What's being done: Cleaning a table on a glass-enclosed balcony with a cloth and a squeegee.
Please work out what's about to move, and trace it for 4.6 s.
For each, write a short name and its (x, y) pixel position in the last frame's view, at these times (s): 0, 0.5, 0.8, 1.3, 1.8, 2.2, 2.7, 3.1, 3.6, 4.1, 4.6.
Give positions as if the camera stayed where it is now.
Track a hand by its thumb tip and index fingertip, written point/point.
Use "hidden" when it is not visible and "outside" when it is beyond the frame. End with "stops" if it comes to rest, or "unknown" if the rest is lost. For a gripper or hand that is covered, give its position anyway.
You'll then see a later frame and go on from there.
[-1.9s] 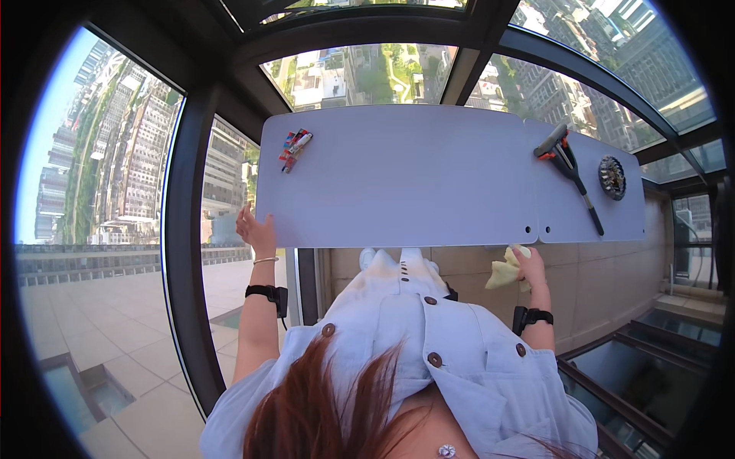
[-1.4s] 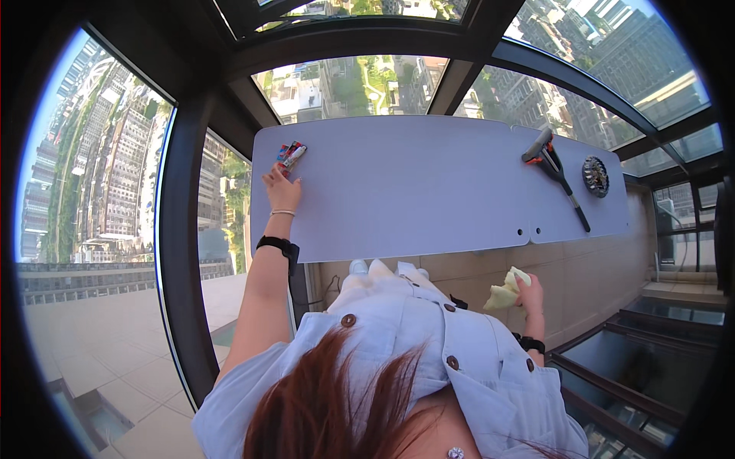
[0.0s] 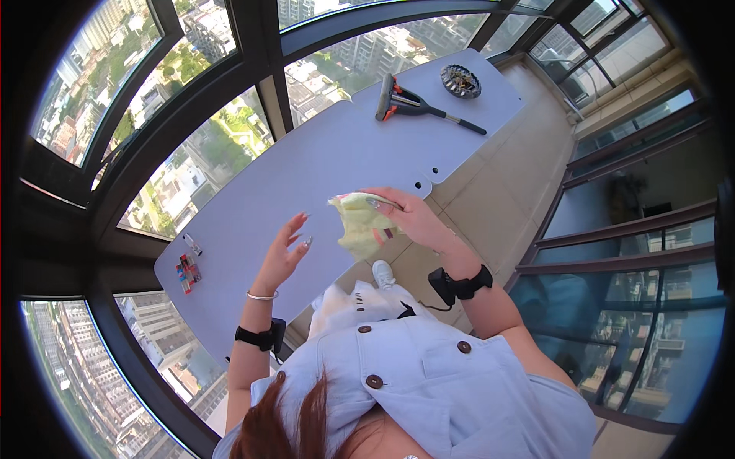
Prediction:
yellow-green striped cloth: (361, 223) (322, 210) (290, 256) (289, 286) (281, 285) (274, 322) (266, 314) (274, 286) (401, 201) (527, 177) (555, 170)
glass ashtray with cigarette butts: (461, 81) (461, 81) (461, 81) (457, 83) (406, 94) (327, 138) (316, 153) stops
left hand: (304, 239)/(299, 217) (314, 213)/(305, 204) (280, 261)/(267, 255) (278, 297)/(264, 297) (266, 295)/(252, 294) (254, 331)/(238, 331) (242, 321)/(231, 315) (249, 290)/(241, 280) (399, 204)/(385, 185) (504, 166)/(501, 160) (420, 126)/(398, 128)
right hand: (379, 205)/(365, 192) (441, 120)/(432, 126) (461, 94)/(455, 103) (460, 94)/(455, 97) (428, 106)/(420, 107) (352, 139)/(348, 140) (342, 155)/(338, 154) (338, 160)/(336, 159) (430, 192)/(418, 188) (537, 186)/(536, 186) (563, 174)/(562, 175)

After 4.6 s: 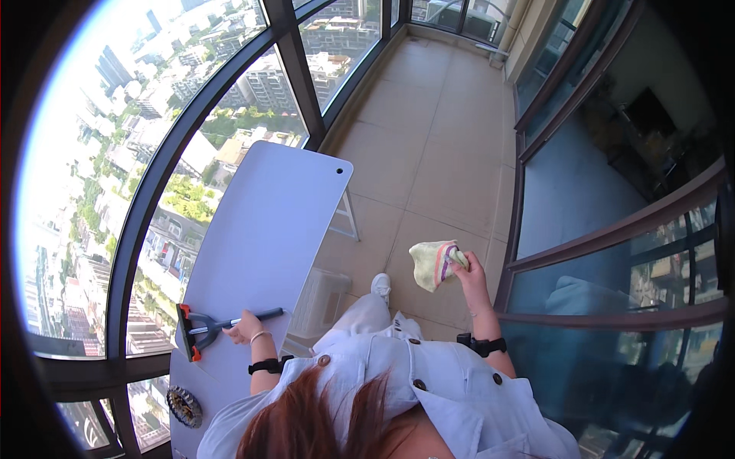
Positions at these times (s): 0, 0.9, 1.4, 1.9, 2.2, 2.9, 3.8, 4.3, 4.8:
yellow-green striped cloth: (435, 263) (433, 157) (448, 156) (379, 165) (258, 255) (191, 306) (399, 122) (519, 100) (542, 74)
black and orange sponge squeegee: (214, 328) (304, 159) (363, 150) (245, 297) (237, 380) (255, 413) (339, 160) (487, 83) (509, 52)
left hand: (243, 312)/(226, 332) (333, 220)/(312, 200) (370, 196)/(369, 199) (279, 312)/(289, 309) (276, 387)/(283, 382) (293, 418)/(298, 413) (333, 222)/(354, 232) (448, 120)/(452, 143) (479, 80)/(478, 96)
right hand: (451, 261)/(455, 260) (447, 141)/(446, 141) (462, 140)/(460, 141) (380, 144)/(377, 142) (247, 241)/(244, 232) (206, 310)/(198, 312) (384, 92)/(377, 99) (515, 77)/(512, 79) (541, 65)/(543, 66)

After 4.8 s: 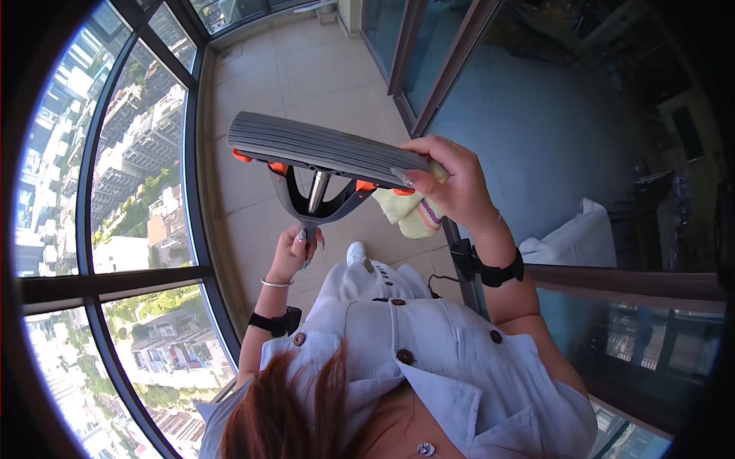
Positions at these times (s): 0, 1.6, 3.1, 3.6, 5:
yellow-green striped cloth: (411, 210) (629, 91) (631, 142) (639, 131) (653, 98)
black and orange sponge squeegee: (311, 216) (604, 77) (607, 62) (612, 59) (627, 67)
left hand: (303, 231)/(320, 238) (583, 76)/(580, 92) (603, 60)/(599, 58) (609, 59)/(605, 57) (626, 65)/(623, 64)
right hand: (400, 184)/(405, 155) (640, 83)/(634, 92) (638, 137)/(638, 142) (643, 127)/(644, 132) (660, 103)/(658, 102)

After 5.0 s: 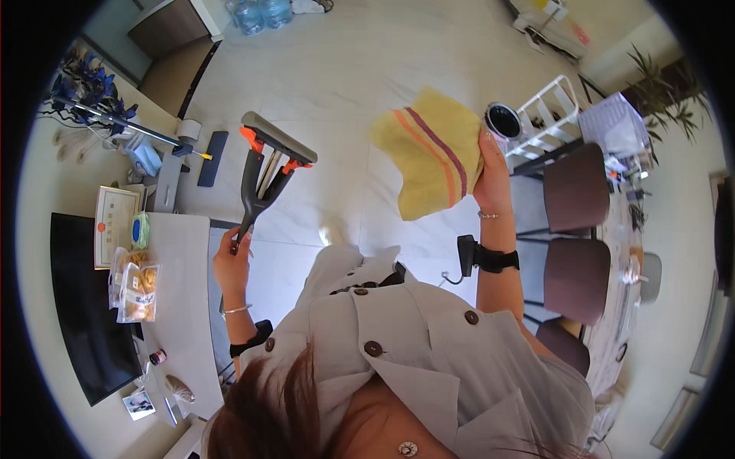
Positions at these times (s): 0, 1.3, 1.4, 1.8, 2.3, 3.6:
yellow-green striped cloth: (432, 153) outside outside outside outside outside
black and orange sponge squeegee: (255, 204) (289, 9) (289, 6) outside (267, 5) (172, 26)
left hand: (248, 234)/(241, 230) (282, 19)/(279, 21) (283, 16)/(279, 17) (280, 1)/outside (259, 14)/(253, 9) (175, 28)/(174, 32)
right hand: (483, 132)/(465, 121) outside outside outside outside outside

